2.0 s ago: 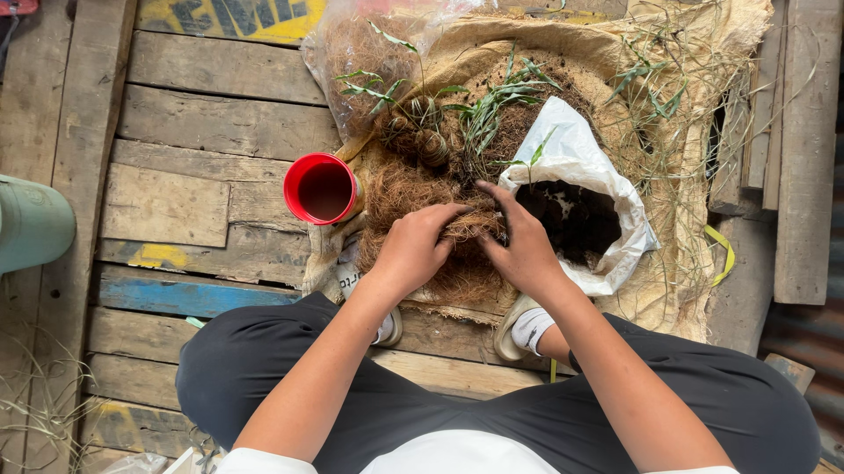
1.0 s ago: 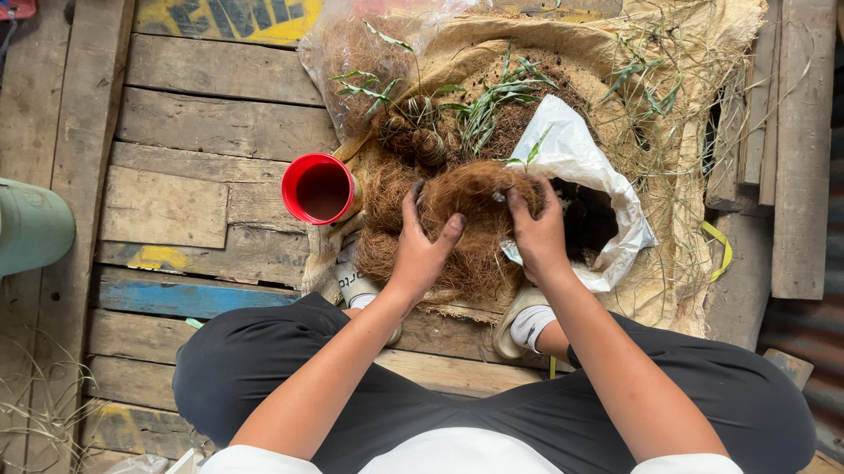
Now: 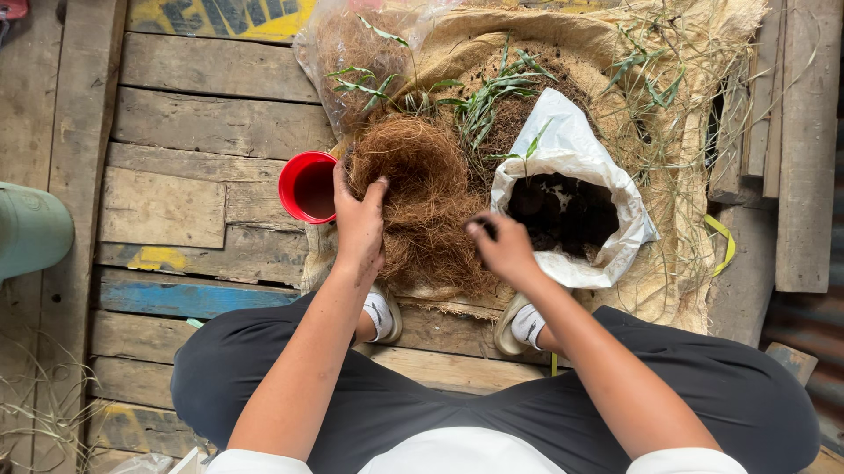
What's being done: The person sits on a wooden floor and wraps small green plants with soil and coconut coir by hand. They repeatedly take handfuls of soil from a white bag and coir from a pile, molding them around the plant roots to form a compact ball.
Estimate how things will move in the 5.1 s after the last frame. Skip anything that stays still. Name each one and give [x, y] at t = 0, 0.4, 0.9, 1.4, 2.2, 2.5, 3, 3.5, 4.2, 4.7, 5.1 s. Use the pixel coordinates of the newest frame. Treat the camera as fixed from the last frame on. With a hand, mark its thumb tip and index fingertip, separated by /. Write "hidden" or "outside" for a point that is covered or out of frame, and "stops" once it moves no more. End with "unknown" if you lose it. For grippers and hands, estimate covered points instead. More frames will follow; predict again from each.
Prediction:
clump of brown coconut coir: [409, 161] [409, 160] [425, 167] [421, 160] [445, 142] [457, 154] [460, 158] [489, 180] [501, 202] [507, 214] [508, 206]
green seedling with soil root ball: [527, 198] [527, 198] [528, 188] [521, 192] [549, 145] [489, 180] [486, 180] [486, 186] [495, 205] [504, 216] [505, 206]
left hand: [383, 180]/[351, 151] [385, 179]/[349, 150] [400, 176]/[373, 146] [396, 166]/[369, 143] [424, 164]/[392, 135] [443, 173]/[419, 149] [449, 175]/[419, 164] [445, 177]/[425, 170] [452, 186]/[456, 172] [466, 194]/[468, 172] [471, 185]/[460, 168]
right hand: [471, 229]/[471, 228] [480, 248]/[495, 225] [517, 205]/[548, 173] [507, 211]/[537, 185] [523, 190]/[568, 107] [475, 220]/[505, 140] [471, 220]/[496, 143] [534, 222]/[540, 153] [494, 270]/[538, 147] [494, 278]/[530, 161] [489, 257]/[514, 173]

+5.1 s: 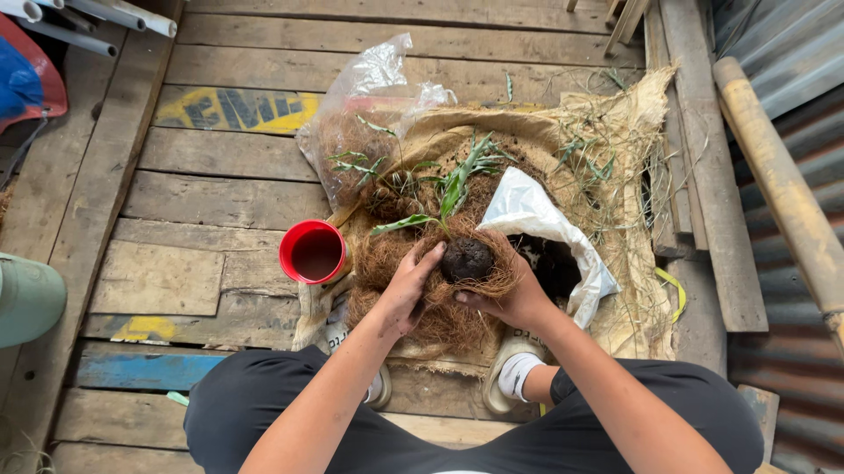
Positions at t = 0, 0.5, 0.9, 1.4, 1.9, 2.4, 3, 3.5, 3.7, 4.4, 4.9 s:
clump of brown coconut coir: [471, 263] [450, 235] [445, 231] [438, 251] [435, 262] [415, 245] [429, 238] [438, 255] [436, 264] stops
green seedling with soil root ball: [467, 258] [461, 222] [453, 215] [438, 241] [432, 257] [408, 232] [426, 233] [436, 250] [433, 257] [440, 261] [433, 266]
left hand: [441, 245]/[434, 239] [370, 244]/[399, 225] [379, 268]/[378, 238] [431, 269]/[418, 255] [435, 281]/[413, 233] [410, 247]/[407, 230] [429, 251]/[416, 221] [466, 299]/[429, 232] [465, 298]/[427, 238] [471, 300]/[434, 226] [471, 294]/[447, 244]
right hand: [458, 303]/[474, 237] [454, 254]/[462, 224] [447, 244]/[462, 220] [431, 278]/[445, 237] [424, 302]/[444, 236] [446, 296]/[461, 216] [468, 266]/[464, 221] [476, 256]/[455, 218] [467, 257]/[445, 235] [475, 255]/[456, 234] [472, 266]/[457, 257]

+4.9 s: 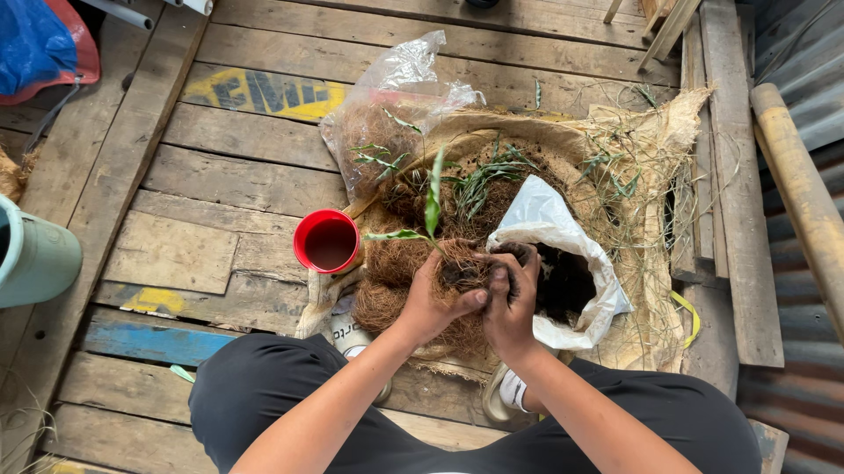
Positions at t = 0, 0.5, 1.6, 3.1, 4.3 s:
clump of brown coconut coir: [462, 269] [448, 255] [450, 279] [479, 241] [474, 230]
green seedling with soil root ball: [456, 267] [443, 248] [441, 276] [479, 234] [472, 222]
left hand: [492, 299]/[471, 247] [466, 263]/[454, 233] [479, 308]/[463, 246] [503, 243]/[494, 219] [509, 235]/[493, 218]
right hand: [496, 270]/[480, 261] [492, 278]/[480, 249] [475, 301]/[458, 267] [512, 237]/[490, 231] [515, 223]/[492, 214]

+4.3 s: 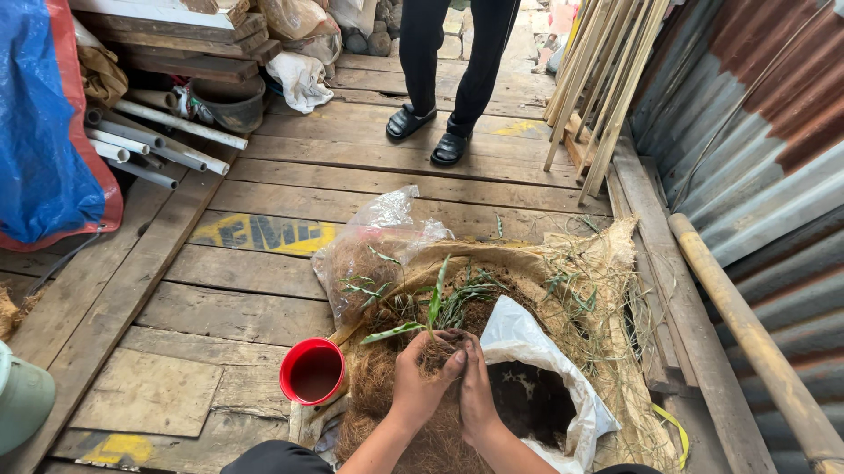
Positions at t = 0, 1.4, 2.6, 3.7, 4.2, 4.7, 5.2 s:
clump of brown coconut coir: [439, 353] [416, 340] [428, 354] [428, 352] [429, 352] [437, 352] [458, 347]
green seedling with soil root ball: [437, 345] [408, 333] [422, 344] [421, 342] [423, 345] [438, 339] [464, 327]
left hand: [467, 355]/[454, 341] [430, 334]/[427, 329] [450, 351]/[441, 351] [444, 349]/[438, 345] [447, 351]/[444, 346] [465, 367]/[430, 316] [385, 338]/[411, 305]
right hand: [475, 344]/[456, 338] [453, 358]/[436, 328] [479, 341]/[438, 327] [466, 341]/[442, 331] [465, 338]/[437, 324] [465, 348]/[444, 347] [496, 323]/[465, 318]

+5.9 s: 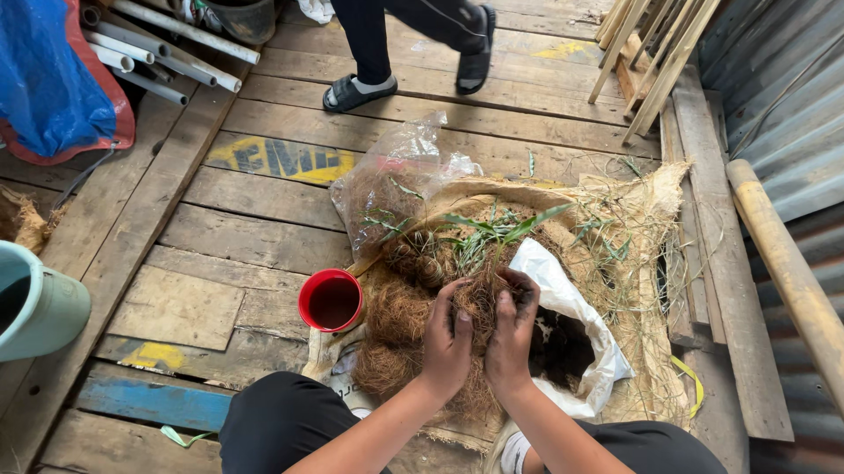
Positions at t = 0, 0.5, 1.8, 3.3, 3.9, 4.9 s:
clump of brown coconut coir: [480, 308] [477, 311] [453, 304] [452, 299] [456, 308] [467, 307]
green seedling with soil root ball: [483, 291] [477, 294] [454, 288] [452, 285] [459, 293] [470, 290]
left hand: [466, 312]/[468, 281] [455, 307]/[459, 285] [438, 292]/[434, 274] [459, 301]/[436, 272] [471, 313]/[462, 286] [480, 314]/[465, 263]
right hand: [506, 296]/[507, 277] [530, 294]/[495, 286] [467, 316]/[467, 290] [481, 319]/[477, 278] [469, 327]/[475, 280] [496, 314]/[481, 285]

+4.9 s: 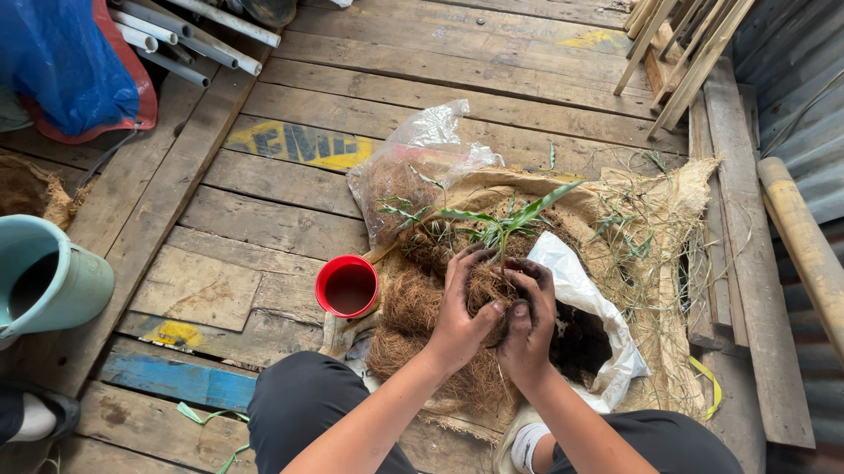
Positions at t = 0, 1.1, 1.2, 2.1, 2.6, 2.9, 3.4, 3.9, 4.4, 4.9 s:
clump of brown coconut coir: [491, 296] [483, 254] [480, 254] [488, 254] [507, 254] [506, 255] [503, 261] [490, 261] [464, 248] [494, 250]
green seedling with soil root ball: [494, 279] [479, 238] [476, 236] [489, 240] [509, 236] [508, 237] [509, 240] [491, 237] [461, 224] [494, 231]
left hand: [503, 303]/[490, 252] [478, 253]/[454, 223] [474, 247]/[446, 220] [486, 254]/[462, 218] [491, 261]/[481, 221] [496, 255]/[488, 225] [501, 259]/[494, 230] [484, 260]/[475, 229] [462, 243]/[448, 218] [489, 261]/[472, 219]
right hand: [521, 304]/[505, 275] [568, 272]/[531, 218] [545, 266]/[526, 225] [489, 291]/[506, 243] [518, 255]/[527, 236] [517, 256]/[528, 234] [535, 264]/[531, 232] [511, 268]/[514, 232] [492, 267]/[490, 219] [512, 251]/[516, 226]

